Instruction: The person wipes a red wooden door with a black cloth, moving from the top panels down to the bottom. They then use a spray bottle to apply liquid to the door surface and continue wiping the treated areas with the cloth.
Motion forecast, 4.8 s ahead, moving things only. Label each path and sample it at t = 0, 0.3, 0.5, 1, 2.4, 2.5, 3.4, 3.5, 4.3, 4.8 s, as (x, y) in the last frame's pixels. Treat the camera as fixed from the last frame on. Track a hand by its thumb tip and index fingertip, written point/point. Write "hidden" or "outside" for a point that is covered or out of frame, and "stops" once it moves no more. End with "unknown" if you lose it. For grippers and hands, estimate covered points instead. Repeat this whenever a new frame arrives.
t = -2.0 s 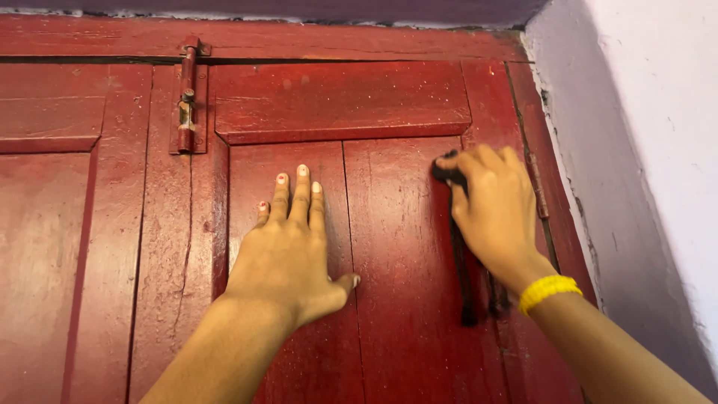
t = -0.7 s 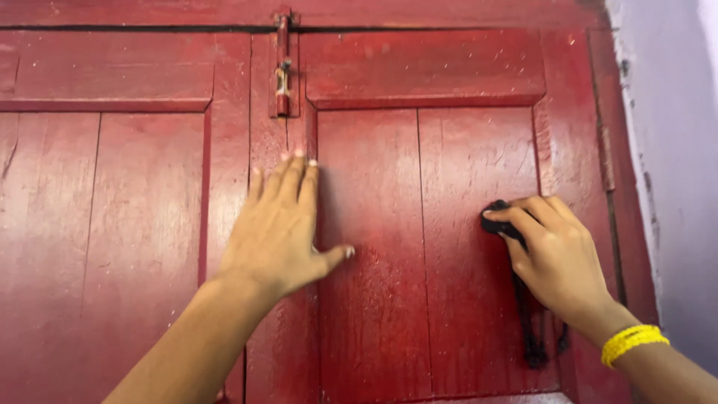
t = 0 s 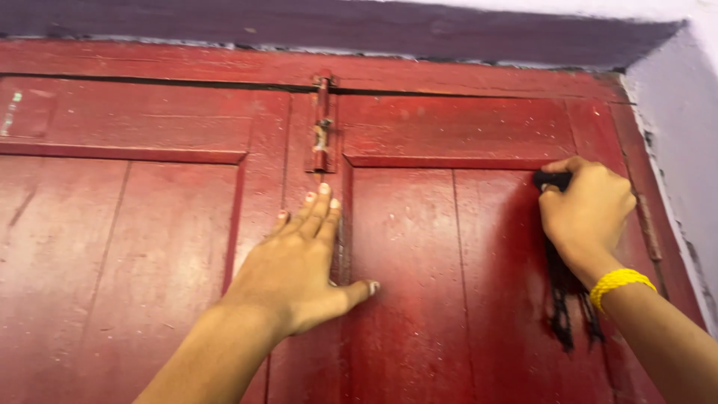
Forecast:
black cloth: (551, 184) (488, 182) (408, 186) (362, 231) (480, 215) (476, 206) (522, 217) (513, 224) (542, 248) (558, 251)
left hand: (369, 282)/(329, 200) (373, 254)/(330, 202) (372, 247)/(329, 198) (371, 240)/(327, 200) (314, 344)/(327, 214) (311, 350)/(324, 218) (314, 351)/(327, 215) (314, 346)/(326, 216) (454, 309)/(419, 211) (441, 273)/(404, 203)
right hand: (555, 185)/(550, 169) (489, 182)/(493, 172) (410, 189)/(410, 176) (378, 264)/(359, 238) (478, 219)/(466, 205) (478, 207)/(466, 192) (518, 220)/(510, 200) (511, 228)/(501, 208) (543, 256)/(531, 235) (558, 251)/(543, 233)

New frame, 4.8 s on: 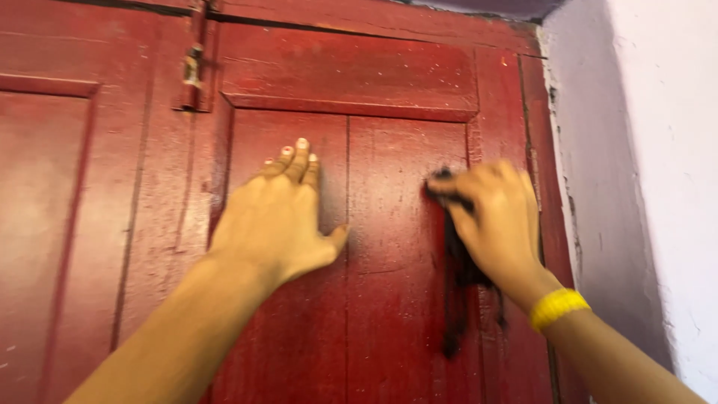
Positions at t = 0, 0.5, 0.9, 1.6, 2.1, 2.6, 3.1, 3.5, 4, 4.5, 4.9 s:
black cloth: (452, 204) (452, 139) (455, 198) (457, 275) (402, 277) (240, 214) (233, 322) (161, 296) (186, 339) (166, 390) (261, 334)
left hand: (335, 226)/(303, 152) (339, 231)/(305, 152) (339, 251)/(305, 176) outside/(166, 262) outside/(178, 275) (132, 379)/(178, 278) outside/(130, 278) (98, 400)/(109, 266) outside/(115, 283) outside/(103, 295) outside/(119, 282)
right hand: (453, 205)/(439, 187) (452, 140)/(446, 125) (447, 197)/(444, 177) (463, 281)/(449, 248) (395, 285)/(410, 254) (252, 227)/(235, 195) (252, 339)/(225, 305) (188, 330)/(156, 295) (212, 348)/(178, 337) outside/(154, 392) (272, 326)/(251, 303)

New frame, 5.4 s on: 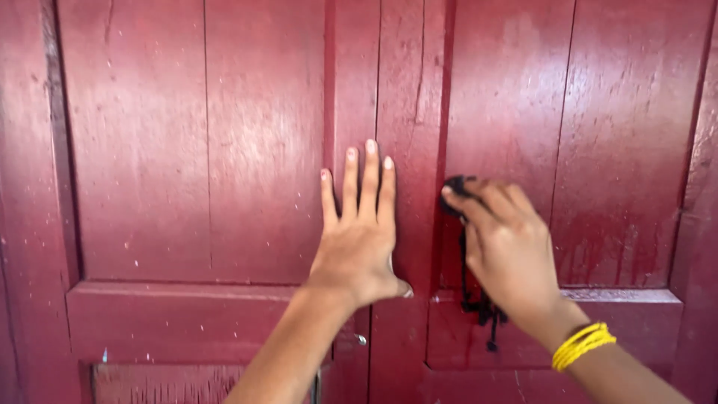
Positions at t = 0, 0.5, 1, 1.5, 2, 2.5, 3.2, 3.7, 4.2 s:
black cloth: (455, 200) (464, 196) (509, 266) (502, 276) (512, 199) (484, 207) (492, 265) (484, 197) (534, 256)
left hand: (409, 298)/(384, 160) (382, 268)/(416, 167) (404, 284)/(412, 176) (393, 281)/(417, 184) (389, 290)/(413, 186) (394, 295)/(416, 184) (389, 295)/(409, 193) (388, 293)/(411, 193) (387, 289)/(408, 193)
right hand: (477, 223)/(452, 192) (492, 208)/(466, 172) (466, 288)/(448, 252) (496, 310)/(463, 278) (536, 214)/(513, 189) (506, 231)/(480, 197) (474, 296)/(455, 267) (505, 215)/(487, 198) (547, 285)/(516, 259)

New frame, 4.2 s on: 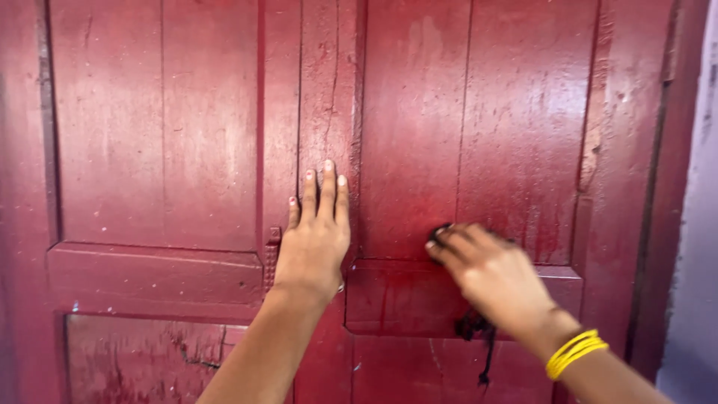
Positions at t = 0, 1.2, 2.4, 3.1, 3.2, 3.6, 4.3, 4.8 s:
black cloth: (451, 238) (495, 143) (410, 246) (456, 245) (466, 256) (546, 155) (550, 165) (532, 237)
left hand: (318, 265)/(337, 178) (391, 261)/(371, 143) (345, 269)/(339, 152) (338, 268)/(352, 158) (337, 269)/(355, 158) (410, 281)/(414, 166) (471, 273)/(455, 158) (472, 272)/(462, 155)
right hand: (461, 265)/(434, 240) (515, 162)/(492, 142) (427, 271)/(401, 245) (478, 269)/(448, 242) (491, 279)/(460, 254) (564, 173)/(540, 151) (572, 186)/(543, 168) (550, 265)/(524, 234)

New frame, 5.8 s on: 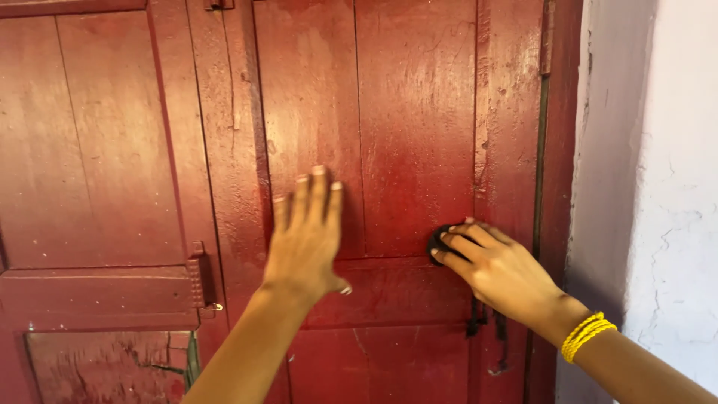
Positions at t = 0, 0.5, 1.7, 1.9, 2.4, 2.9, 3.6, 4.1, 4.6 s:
black cloth: (447, 244) (429, 245) (326, 263) (334, 268) (304, 253) (447, 263) (469, 267) (390, 274) (283, 276)
left hand: (346, 291)/(333, 176) (259, 306)/(263, 209) (355, 296)/(306, 244) (334, 273)/(315, 238) (285, 280)/(287, 245) (442, 280)/(439, 260) (468, 280)/(472, 268) (385, 286)/(394, 272) (279, 296)/(288, 276)
right hand: (473, 272)/(437, 246) (445, 274)/(417, 248) (348, 289)/(324, 229) (413, 265)/(394, 214) (446, 232)/(453, 195) (480, 219)/(494, 193) (493, 221)/(496, 201) (441, 261)/(444, 239) (338, 272)/(341, 252)

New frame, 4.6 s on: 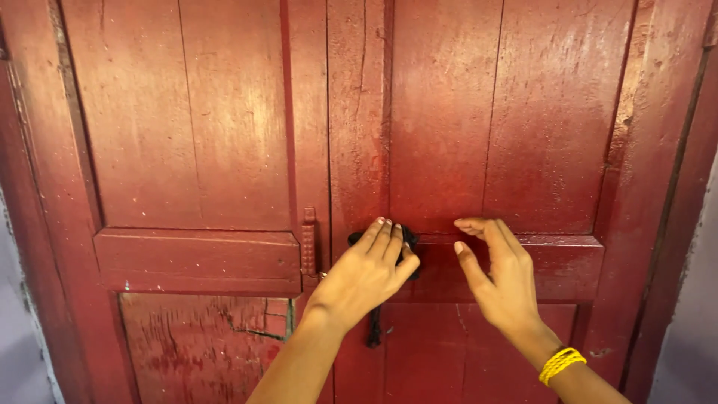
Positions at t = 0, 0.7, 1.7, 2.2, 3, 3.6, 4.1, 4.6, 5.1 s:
black cloth: (393, 247) (441, 245) (599, 306) (538, 219) (409, 129) (394, 113) (399, 226) (382, 193) (360, 159)
left hand: (389, 266)/(397, 247) (431, 272)/(426, 237) (563, 318)/(580, 273) (520, 251)/(532, 166) (356, 198)/(351, 88) (337, 202)/(344, 90) (327, 229)/(320, 138) (275, 258)/(291, 181) (294, 196)/(307, 120)
right hand: (461, 244)/(462, 224) (549, 262)/(548, 243) (654, 256)/(652, 230) (537, 196)/(520, 167) (431, 154)/(403, 120) (413, 131)/(391, 92) (423, 234)/(387, 203) (357, 225)/(342, 192) (363, 181)/(339, 160)

